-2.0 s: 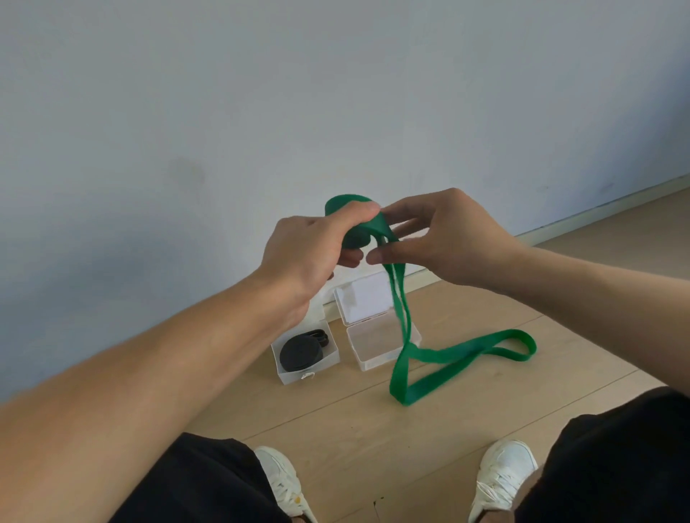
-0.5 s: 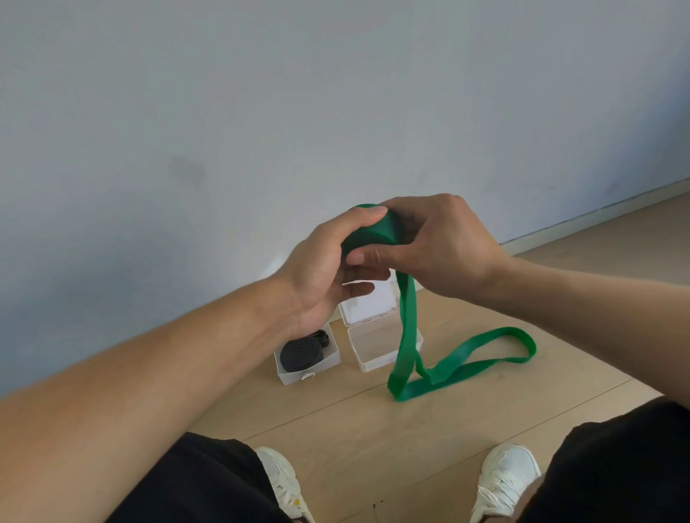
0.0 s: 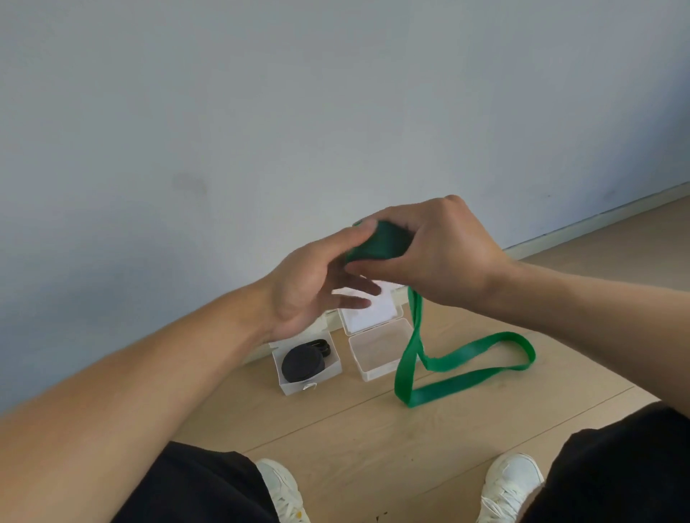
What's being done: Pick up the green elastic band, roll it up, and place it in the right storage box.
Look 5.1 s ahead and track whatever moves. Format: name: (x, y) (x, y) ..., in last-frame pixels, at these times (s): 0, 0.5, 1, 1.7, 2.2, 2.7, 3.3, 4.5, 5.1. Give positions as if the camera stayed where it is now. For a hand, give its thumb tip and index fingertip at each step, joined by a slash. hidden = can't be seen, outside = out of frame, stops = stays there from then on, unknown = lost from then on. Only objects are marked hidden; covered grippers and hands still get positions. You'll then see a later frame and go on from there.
left hand: (376, 229)/(391, 260) (385, 261)/(396, 275) (368, 241)/(402, 249) (382, 241)/(405, 243) (427, 270)/(405, 271) (379, 243)/(403, 261) (399, 252)/(402, 264) (371, 226)/(391, 236) (411, 276)/(390, 260)
right hand: (352, 262)/(355, 250) (343, 304)/(335, 227) (346, 276)/(343, 238) (345, 287)/(341, 212) (357, 272)/(352, 249) (343, 296)/(345, 254) (346, 286)/(346, 212) (354, 283)/(356, 247) (358, 293)/(378, 274)

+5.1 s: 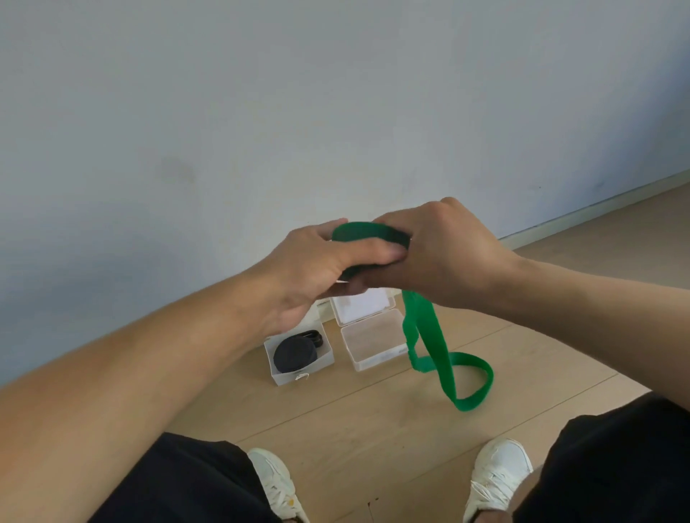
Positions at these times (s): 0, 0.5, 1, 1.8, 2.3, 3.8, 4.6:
green elastic band: (369, 242) (379, 256) (371, 226) (364, 228) (379, 233) (384, 231) (363, 232)
left hand: (403, 261)/(383, 247) (408, 257)/(411, 258) (376, 207)/(407, 242) (369, 201)/(404, 238) (411, 243)/(408, 256) (383, 213)/(389, 258) (363, 196)/(392, 242)
right hand: (350, 279)/(371, 260) (344, 271)/(346, 247) (349, 258)/(334, 183) (361, 237)/(352, 219) (360, 258)/(355, 226) (360, 255)/(387, 247) (352, 240)/(346, 213)

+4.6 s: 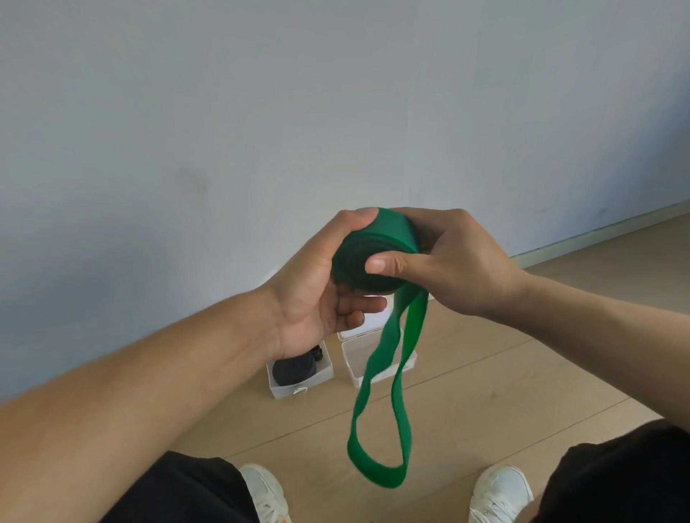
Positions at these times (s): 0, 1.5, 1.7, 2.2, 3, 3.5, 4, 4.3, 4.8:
green elastic band: (375, 251) (364, 233) (369, 236) (374, 257) (376, 264) (362, 253) (359, 260) (369, 293) (369, 268)
left hand: (377, 217)/(403, 262) (358, 198)/(395, 237) (365, 211)/(401, 251) (393, 242)/(400, 261) (379, 229)/(370, 208) (373, 216)/(365, 227) (373, 239)/(356, 226) (387, 323)/(354, 287) (366, 281)/(341, 266)
right hand: (366, 259)/(359, 233) (349, 251)/(364, 234) (357, 251)/(372, 237) (352, 281)/(352, 238) (374, 281)/(394, 274) (382, 275)/(416, 248) (372, 264)/(404, 241) (379, 304)/(392, 272) (387, 288)/(421, 257)

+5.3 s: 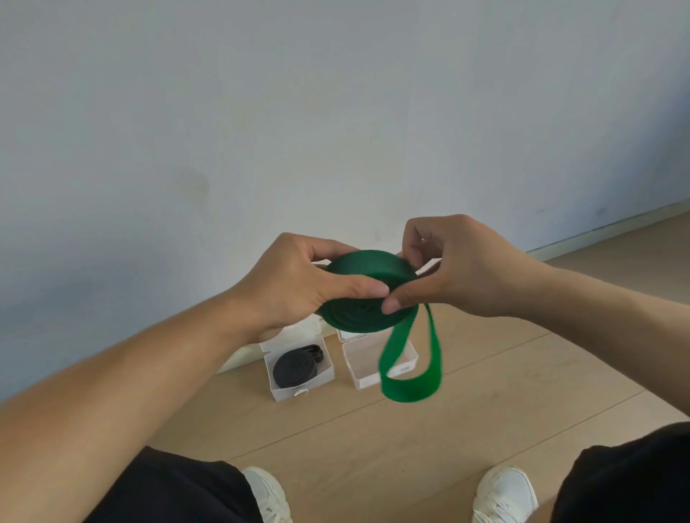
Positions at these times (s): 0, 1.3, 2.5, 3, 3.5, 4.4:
green elastic band: (367, 291) (375, 280) (393, 276) (421, 344) (420, 312) (358, 294)
left hand: (385, 295)/(378, 267) (392, 260)/(370, 261) (365, 288)/(349, 273) (436, 353)/(411, 306) (395, 306)/(388, 283) (345, 292)/(350, 299)
right hand: (381, 311)/(420, 268) (391, 296)/(420, 264) (415, 292)/(447, 265) (414, 344)/(429, 313) (427, 285)/(439, 265) (364, 334)/(352, 255)

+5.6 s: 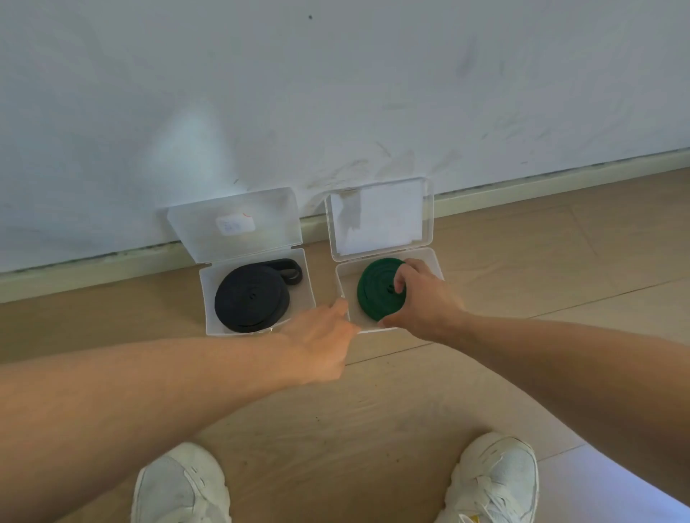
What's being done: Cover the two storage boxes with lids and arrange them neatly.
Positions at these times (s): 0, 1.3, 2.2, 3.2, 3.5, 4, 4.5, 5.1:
green elastic band: (383, 289) (389, 315) hidden hidden hidden hidden hidden hidden
clear storage box with white patterned lid: (388, 264) (396, 286) (354, 255) (354, 255) (354, 255) (354, 255) (353, 256) (362, 251)
clear storage box holding black band: (250, 270) (250, 270) (258, 268) (261, 285) (262, 285) (267, 287) (280, 268) (275, 266)
left hand: (335, 349)/(352, 327) (342, 317)/(340, 315) (236, 284)/(226, 297) (256, 332)/(233, 286) (259, 331)/(241, 286) (258, 331)/(244, 291) (271, 306)/(249, 268) (271, 310)/(249, 279)
right hand: (380, 324)/(400, 293) (419, 233)/(432, 268) (340, 243)/(340, 232) (284, 322)/(276, 278) (290, 310)/(276, 279) (284, 318)/(271, 281) (366, 241)/(384, 229) (388, 251)/(414, 243)

